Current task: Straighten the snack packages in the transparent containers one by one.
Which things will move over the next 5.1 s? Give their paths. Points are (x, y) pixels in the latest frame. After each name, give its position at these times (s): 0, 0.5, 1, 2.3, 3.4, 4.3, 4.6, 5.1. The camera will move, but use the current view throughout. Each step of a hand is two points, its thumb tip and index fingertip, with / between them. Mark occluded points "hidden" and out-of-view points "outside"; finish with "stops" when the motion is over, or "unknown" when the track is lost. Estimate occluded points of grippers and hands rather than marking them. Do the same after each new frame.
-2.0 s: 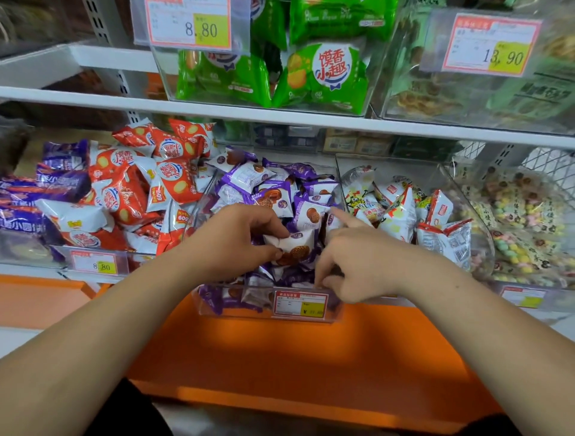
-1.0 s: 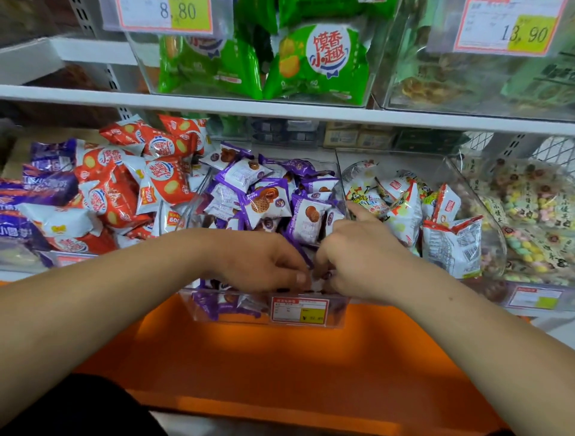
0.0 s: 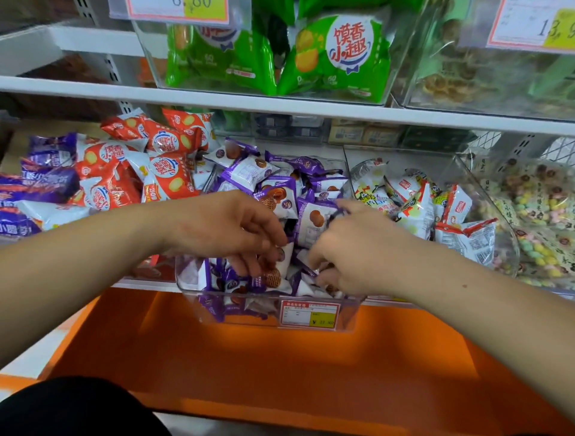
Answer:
purple and white snack packet: (274, 268) (287, 239) (289, 236) (272, 277) (282, 292) (271, 300) (270, 301) (278, 292)
left hand: (267, 242)/(283, 245) (254, 250)/(285, 254) (267, 244)/(287, 246) (270, 259)/(264, 258) (274, 284)/(280, 283) (224, 264)/(256, 279) (230, 285)/(266, 288) (245, 292)/(266, 276)
right hand: (318, 268)/(325, 265) (326, 277)/(290, 299) (312, 285)/(298, 301) (297, 278)/(283, 256) (285, 278)/(281, 270) (273, 286)/(264, 283) (274, 285)/(270, 278) (278, 280)/(278, 279)

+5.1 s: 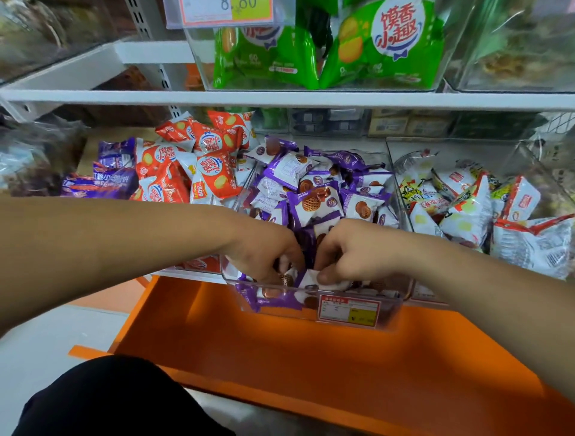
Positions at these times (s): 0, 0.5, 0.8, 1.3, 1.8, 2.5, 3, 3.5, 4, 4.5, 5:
purple and white snack packet: (316, 288) (310, 294) (309, 298) (305, 297) (305, 297) (305, 297) (305, 297) (305, 297) (305, 297) (305, 297) (310, 286)
purple and white snack packet: (279, 289) (276, 273) (273, 269) (275, 243) (262, 259) (285, 255) (275, 258) (226, 277) (227, 276) (243, 291) (243, 291)
purple and white snack packet: hidden hidden hidden hidden hidden (247, 287) (255, 259) (246, 224) (247, 232) (263, 247) (266, 245)
left hand: (284, 286)/(305, 271) (275, 254)/(270, 250) (283, 253)/(295, 243) (277, 226)/(281, 215) (267, 252)/(282, 238) (247, 260)/(266, 273) (259, 249)/(277, 239) (250, 194)/(250, 198) (248, 206)/(249, 205) (259, 229)/(260, 224) (257, 223)/(275, 211)
right hand: (317, 276)/(317, 274) (314, 284)/(319, 278) (311, 286)/(326, 275) (301, 256)/(297, 230) (288, 252)/(289, 228) (294, 257)/(302, 241) (291, 256)/(300, 241) (253, 280)/(275, 263) (255, 274)/(271, 263) (290, 289)/(284, 280) (312, 281)/(295, 269)

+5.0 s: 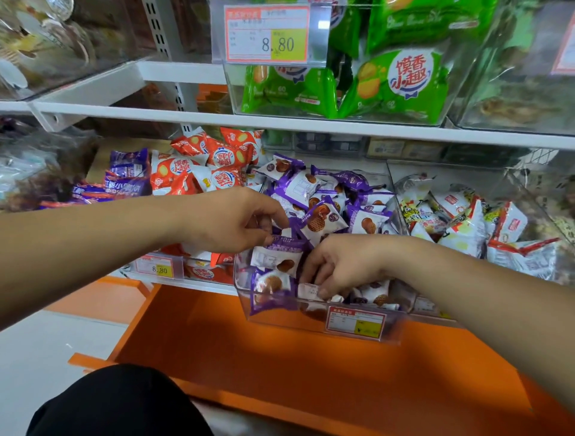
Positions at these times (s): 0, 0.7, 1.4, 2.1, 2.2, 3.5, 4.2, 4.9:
purple and white snack packet: (278, 257) (276, 259) (273, 243) (285, 244) (289, 242) (300, 241) (301, 213) (289, 267)
left hand: (271, 236)/(287, 225) (271, 238)/(285, 233) (267, 222)/(285, 217) (265, 221)/(284, 218) (266, 221)/(281, 219) (283, 227)/(295, 210) (297, 227)/(289, 191) (284, 268)/(297, 255)
right hand: (319, 293)/(302, 281) (316, 296)/(308, 284) (321, 280)/(286, 263) (291, 269)/(280, 254) (295, 262)/(290, 247) (322, 240)/(333, 229) (312, 233)/(311, 227) (317, 290)/(315, 290)

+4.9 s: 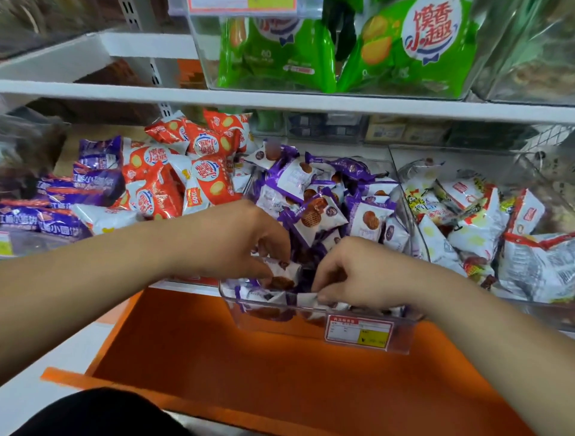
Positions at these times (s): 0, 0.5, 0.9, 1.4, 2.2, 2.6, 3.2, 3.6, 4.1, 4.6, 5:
purple and white snack packet: (280, 273) (272, 286) (263, 287) (267, 292) (263, 289) stops
purple and white snack packet: hidden hidden hidden hidden hidden hidden (327, 234) (338, 253) (320, 249) (307, 250) (314, 258)
left hand: (276, 271)/(290, 256) (273, 276)/(289, 269) (262, 284)/(272, 275) (270, 274)/(288, 282) (324, 302)/(334, 297) (322, 291)/(338, 299) (290, 258)/(316, 260) (305, 256)/(313, 240) (322, 241)/(312, 232) (315, 248)/(301, 222) (297, 259)/(309, 232)
right hand: (315, 294)/(312, 294) (309, 286)/(311, 281) (287, 288)/(296, 298) (346, 261)/(308, 254) (347, 273)/(326, 266) (358, 279)/(320, 277) (338, 272)/(326, 263) (352, 234)/(339, 238) (336, 235)/(343, 244) (326, 293)/(341, 291) (329, 293)/(333, 299)

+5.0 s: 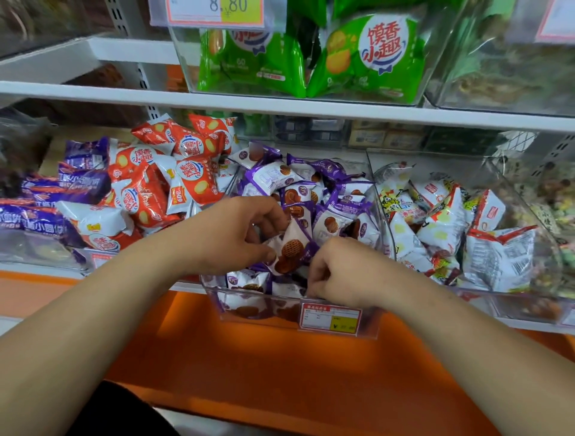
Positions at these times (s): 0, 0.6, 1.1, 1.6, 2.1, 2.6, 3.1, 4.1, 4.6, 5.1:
purple and white snack packet: (290, 250) (292, 281) (290, 284) (284, 283) (294, 290) stops
left hand: (275, 252)/(287, 227) (287, 268)/(306, 263) (284, 276)/(298, 274) (277, 251)/(292, 250) (272, 270)/(293, 271) (258, 228)/(275, 226) (240, 240)/(248, 231) (246, 238)/(253, 238) (255, 238)/(266, 222) (289, 261)/(298, 248)
right hand: (307, 286)/(311, 291) (312, 287)/(310, 292) (327, 289)/(304, 305) (302, 275)/(282, 279) (325, 279)/(309, 282) (314, 263)/(286, 273) (277, 255)/(262, 230) (288, 284)/(288, 249) (334, 225)/(317, 204) (298, 278)/(300, 249)

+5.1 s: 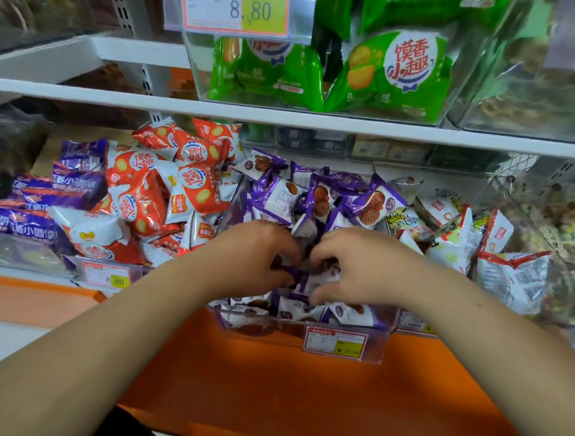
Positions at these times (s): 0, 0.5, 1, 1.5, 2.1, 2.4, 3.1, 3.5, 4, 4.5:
left hand: (294, 278)/(302, 264) (301, 312)/(312, 289) (286, 304)/(301, 308) (277, 291)/(300, 295) (287, 314)/(283, 286) (301, 288)/(298, 272) (289, 250)/(296, 249) (285, 261)/(298, 262) (306, 262)/(292, 264) (285, 269)/(298, 243)
right hand: (303, 297)/(305, 265) (332, 275)/(311, 247) (319, 286)/(307, 284) (311, 282)/(299, 268) (310, 268)/(300, 259) (313, 280)/(307, 265) (320, 294)/(334, 278) (309, 289)/(314, 261) (316, 286)/(309, 264) (316, 279)/(307, 257)

